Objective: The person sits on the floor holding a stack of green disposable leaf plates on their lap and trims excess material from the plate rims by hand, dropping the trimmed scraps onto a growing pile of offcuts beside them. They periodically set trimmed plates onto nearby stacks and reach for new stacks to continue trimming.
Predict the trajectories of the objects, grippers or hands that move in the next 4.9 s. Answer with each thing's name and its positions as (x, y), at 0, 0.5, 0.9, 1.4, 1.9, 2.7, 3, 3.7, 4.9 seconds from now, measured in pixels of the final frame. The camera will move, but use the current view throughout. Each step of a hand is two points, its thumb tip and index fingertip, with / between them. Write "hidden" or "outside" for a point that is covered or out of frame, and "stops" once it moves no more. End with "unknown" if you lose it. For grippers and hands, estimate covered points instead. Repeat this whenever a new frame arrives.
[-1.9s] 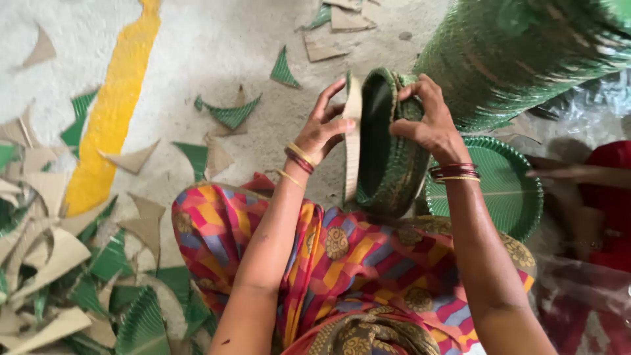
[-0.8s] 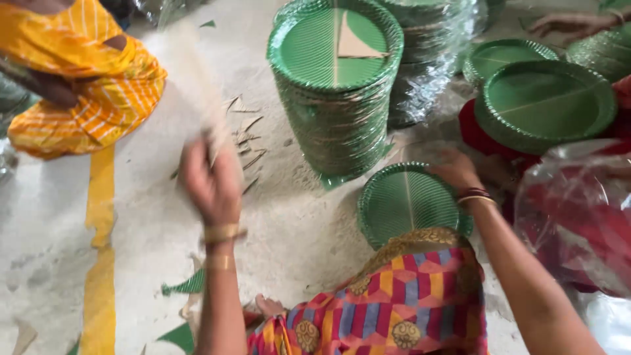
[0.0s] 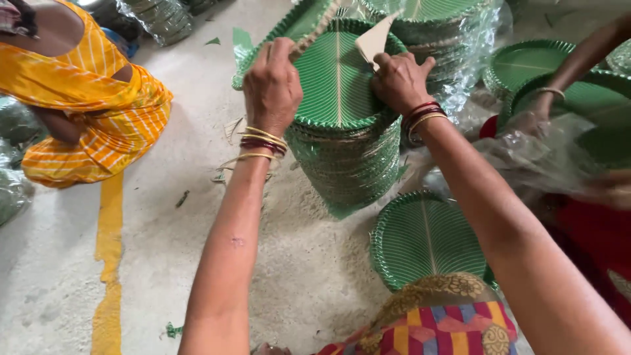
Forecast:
single green plate: (291, 35) (272, 15) (301, 20) (303, 27) (349, 95) hidden hidden hidden hidden
triangular cardboard scrap: (375, 39) (383, 56) (404, 50) hidden hidden hidden hidden hidden hidden
thick stack of green plates: (340, 104) (340, 104) (340, 104) (340, 104) (340, 104) (249, 220) (237, 259) (249, 353) (271, 341)
left hand: (282, 57)/(290, 50) (249, 64)/(258, 36) (265, 89)/(274, 60) (289, 84)/(306, 54) (369, 122)/(326, 86) (217, 269)/(239, 248) (249, 281)/(256, 271) outside (240, 318)/(219, 284)
right hand: (377, 77)/(379, 70) (390, 83)/(391, 81) (401, 76)/(407, 75) (328, 220)/(313, 203) (421, 147)/(404, 154) (312, 187)/(324, 179) (279, 230)/(286, 193) (316, 344)/(324, 293) outside/(334, 290)

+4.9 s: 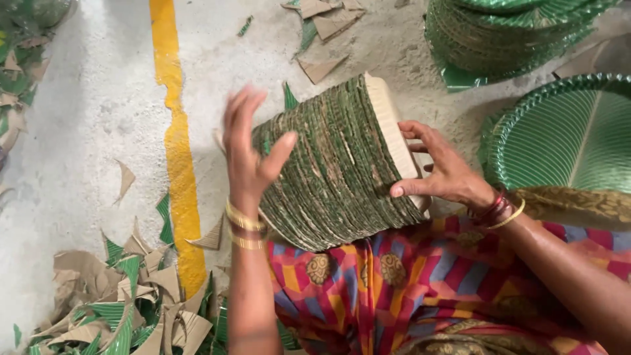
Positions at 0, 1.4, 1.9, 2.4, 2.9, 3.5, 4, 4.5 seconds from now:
thick stack of green plates: (335, 166) (326, 156) (319, 160) (313, 167) (309, 168) (299, 173) (296, 176) (291, 177)
left hand: (291, 136)/(265, 94) (391, 182)/(369, 97) (389, 185)/(369, 99) (389, 188)/(364, 99) (388, 188)/(364, 100) (386, 192)/(360, 101) (386, 190)/(357, 101) (385, 192)/(351, 102)
right hand: (397, 194)/(399, 125) (434, 121)/(431, 85) (409, 128)/(418, 111) (429, 125)/(415, 122) (385, 150)/(406, 122) (384, 159)/(398, 125) (396, 151)/(398, 125) (397, 147)/(359, 109)

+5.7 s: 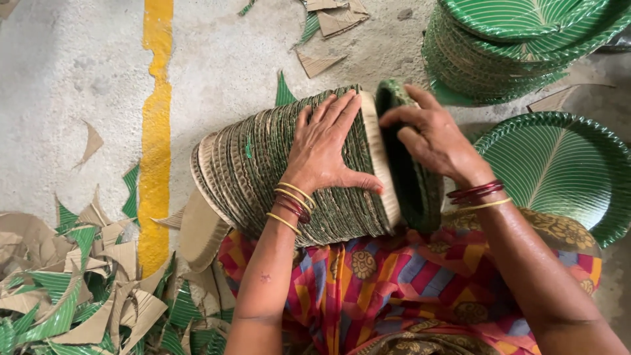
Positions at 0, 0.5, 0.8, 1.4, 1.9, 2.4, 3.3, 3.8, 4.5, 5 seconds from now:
left hand: (380, 195)/(356, 96) (379, 196)/(358, 101) (376, 197)/(364, 105) (379, 193)/(367, 103) (378, 194)/(355, 93) (377, 193)/(357, 98) (376, 194)/(353, 95) (375, 190)/(354, 101) (376, 191)/(352, 97) (370, 184)/(353, 105)
right hand: (409, 134)/(387, 116) (388, 128)/(392, 116) (376, 124)/(389, 110) (385, 128)/(393, 113) (363, 137)/(385, 122) (404, 116)/(395, 97) (362, 133)/(373, 124) (386, 120)/(382, 111) (362, 132)/(371, 121) (387, 126)/(379, 112)

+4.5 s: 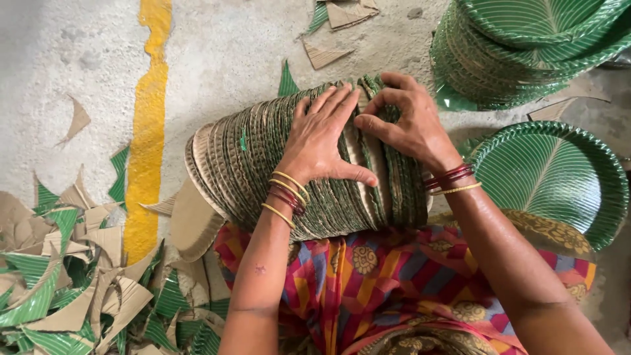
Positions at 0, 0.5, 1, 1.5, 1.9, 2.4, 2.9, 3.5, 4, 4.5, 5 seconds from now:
thick stack of green plates: (286, 166) (280, 167) (278, 169) (278, 170) (273, 166) (279, 166) (281, 163) (277, 167) stops
bundle of green plates: hidden hidden (394, 158) (396, 157) (397, 154) (420, 148) (458, 151) (480, 150) stops
left hand: (374, 185)/(353, 89) (367, 179)/(354, 97) (361, 174)/(360, 98) (361, 174)/(361, 99) (361, 173)/(365, 96) (354, 168)/(354, 106) (356, 167)/(354, 89) (349, 168)/(341, 74) (350, 163)/(341, 69) (346, 164)/(341, 74) (342, 124)/(335, 83)
right hand: (362, 125)/(371, 115) (388, 120)/(380, 106) (370, 145)/(376, 121) (377, 144)/(368, 115) (379, 144)/(366, 131) (429, 125)/(439, 86) (514, 125)/(555, 90) (372, 113)/(379, 75) (345, 110)/(359, 105) (344, 121)/(356, 104) (361, 111)/(354, 97)

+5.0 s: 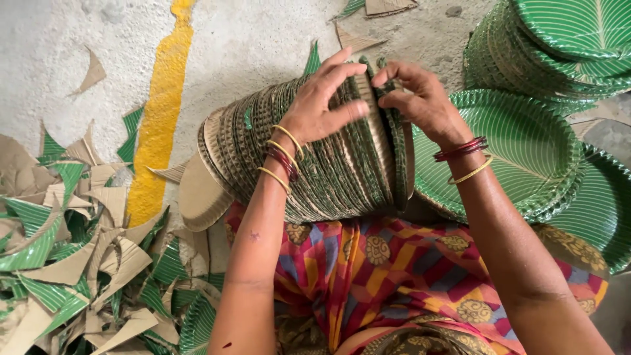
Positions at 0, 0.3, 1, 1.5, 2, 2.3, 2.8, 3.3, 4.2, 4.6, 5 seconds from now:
left hand: (364, 112)/(363, 68) (352, 105)/(364, 64) (354, 105)/(364, 67) (348, 105)/(366, 69) (345, 105)/(367, 70) (344, 104)/(368, 66) (346, 108)/(367, 68) (342, 109)/(366, 63) (336, 107)/(363, 59) (338, 111)/(359, 57) (341, 111)/(361, 60)
right hand: (386, 101)/(381, 85) (379, 105)/(372, 89) (396, 95)/(391, 72) (367, 104)/(378, 100) (378, 101)/(371, 98) (357, 114)/(371, 100) (375, 102)/(366, 100) (379, 99)/(382, 93) (357, 106)/(362, 100) (372, 104)/(366, 103) (370, 114)/(371, 104)

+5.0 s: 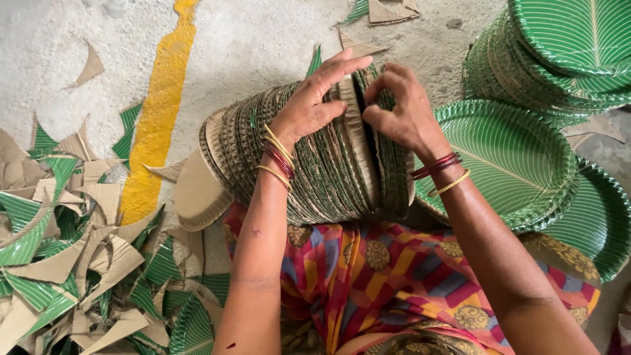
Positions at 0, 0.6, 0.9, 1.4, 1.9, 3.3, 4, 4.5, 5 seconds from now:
thick stack of green plates: (286, 153) (284, 152) (283, 152) (283, 153) (282, 155) (289, 125) (286, 106) (286, 110) (306, 122)
bundle of green plates: hidden (391, 140) (392, 140) (392, 140) (386, 142) (429, 29) outside (619, 158) (611, 169)
left hand: (343, 110)/(366, 61) (337, 108)/(364, 55) (349, 107)/(365, 59) (356, 105)/(364, 57) (356, 104)/(364, 59) (305, 82)/(296, 60) (299, 59)/(287, 35) (301, 66)/(291, 39) (323, 88)/(310, 30)
right hand: (372, 115)/(373, 105) (369, 110)/(373, 101) (365, 110)/(361, 106) (371, 108)/(365, 104) (364, 117)/(370, 101) outside/(627, 15) outside (629, 221)/outside (609, 130)/(616, 107)

